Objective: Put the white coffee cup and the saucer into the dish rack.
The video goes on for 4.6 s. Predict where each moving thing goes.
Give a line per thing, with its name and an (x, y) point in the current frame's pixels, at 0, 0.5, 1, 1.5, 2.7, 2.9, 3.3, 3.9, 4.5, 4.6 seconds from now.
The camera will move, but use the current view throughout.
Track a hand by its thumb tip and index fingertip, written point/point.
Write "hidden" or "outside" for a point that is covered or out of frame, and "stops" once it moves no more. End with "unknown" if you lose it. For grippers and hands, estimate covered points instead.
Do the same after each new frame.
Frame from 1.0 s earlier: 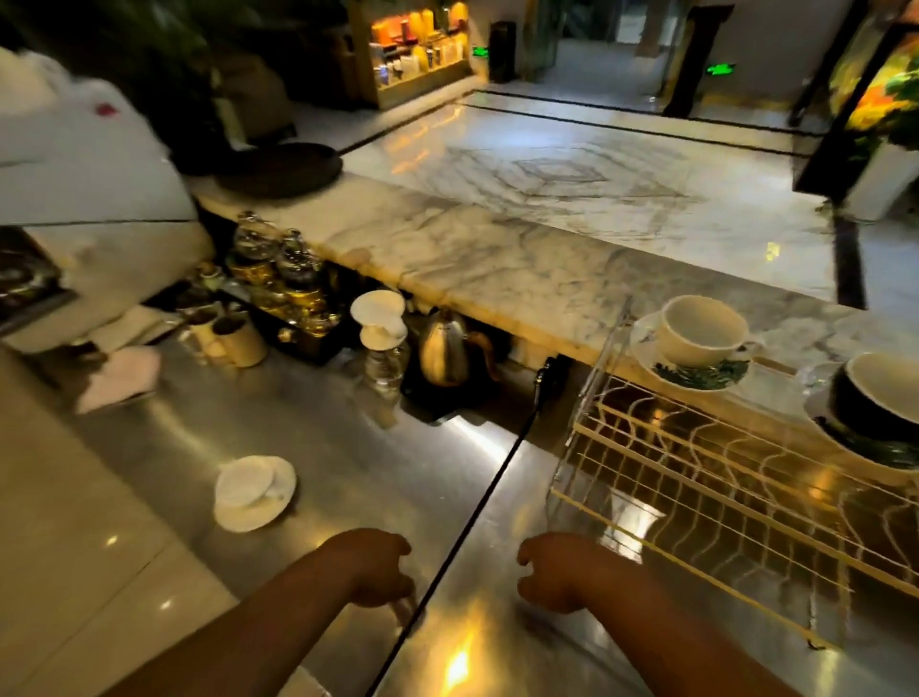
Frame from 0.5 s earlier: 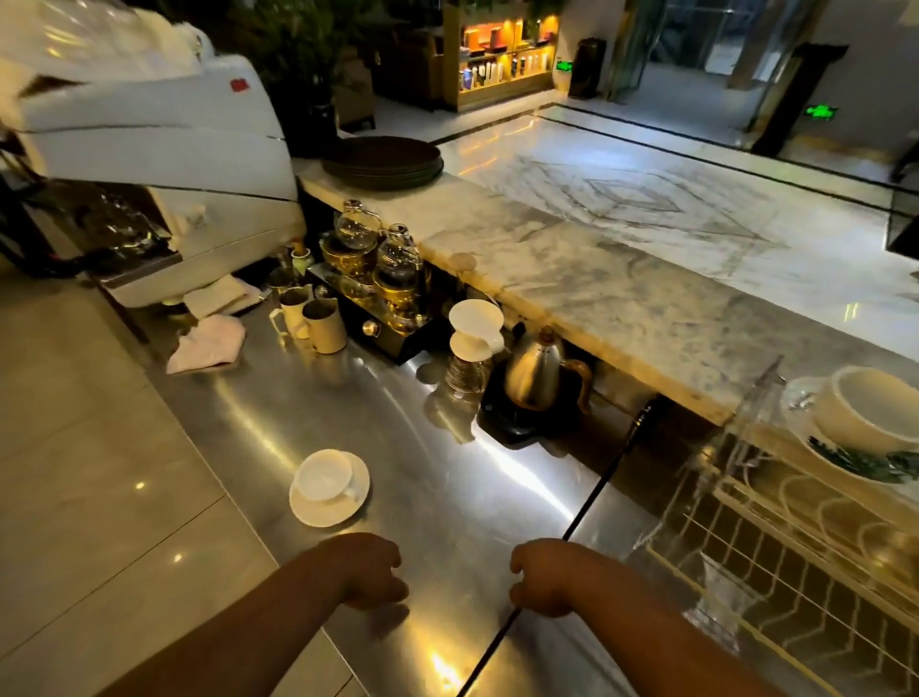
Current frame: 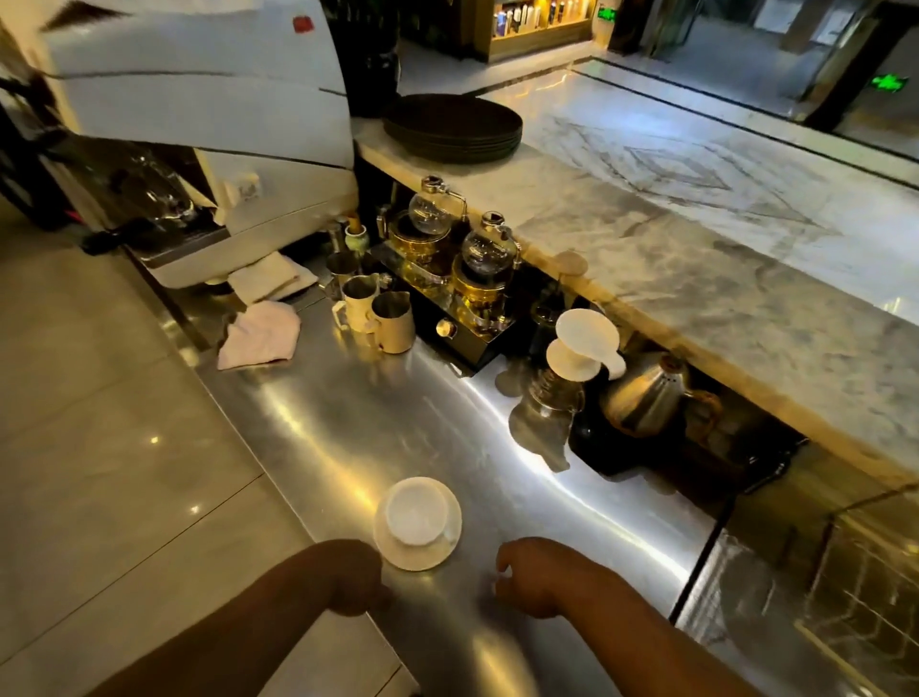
white coffee cup: (416, 514) (419, 515) (437, 512) (529, 510) outside outside outside outside outside outside
white saucer: (418, 527) (417, 529) (434, 527) (521, 525) outside outside outside outside outside outside
left hand: (384, 593)/(367, 590) (380, 532)/(373, 523) (394, 528)/(390, 516) (485, 519)/(486, 500) outside/(858, 694) outside/(896, 688) outside outside outside outside
right hand: (497, 585)/(502, 570) (455, 532)/(456, 524) (469, 525)/(471, 514) (574, 537)/(574, 527) outside outside outside outside outside outside

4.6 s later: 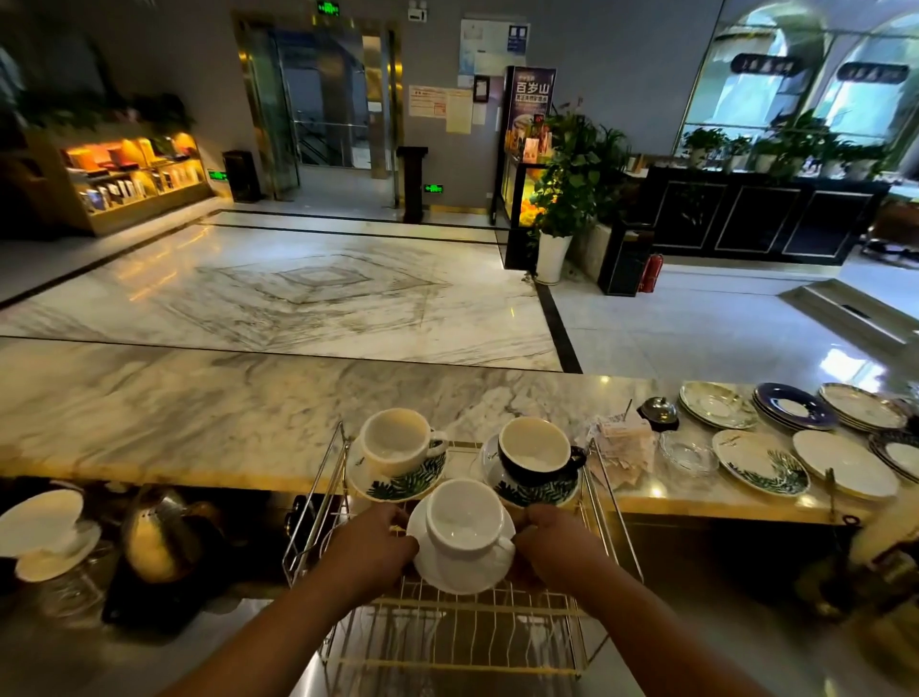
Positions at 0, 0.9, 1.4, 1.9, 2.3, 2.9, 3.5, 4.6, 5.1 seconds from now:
left hand: (410, 547)/(414, 530) (419, 602)/(428, 537) (415, 617)/(415, 542) (425, 576)/(428, 532) (443, 523)/(431, 489) (432, 508)/(435, 475) (446, 436)/(391, 395) (440, 445)/(409, 394) (430, 452)/(402, 407)
right hand: (518, 540)/(508, 537) (531, 584)/(513, 529) (517, 613)/(514, 543) (509, 576)/(507, 538) (481, 555)/(485, 558) (485, 541)/(495, 493) (529, 461)/(539, 390) (493, 443)/(526, 410) (496, 441)/(528, 421)

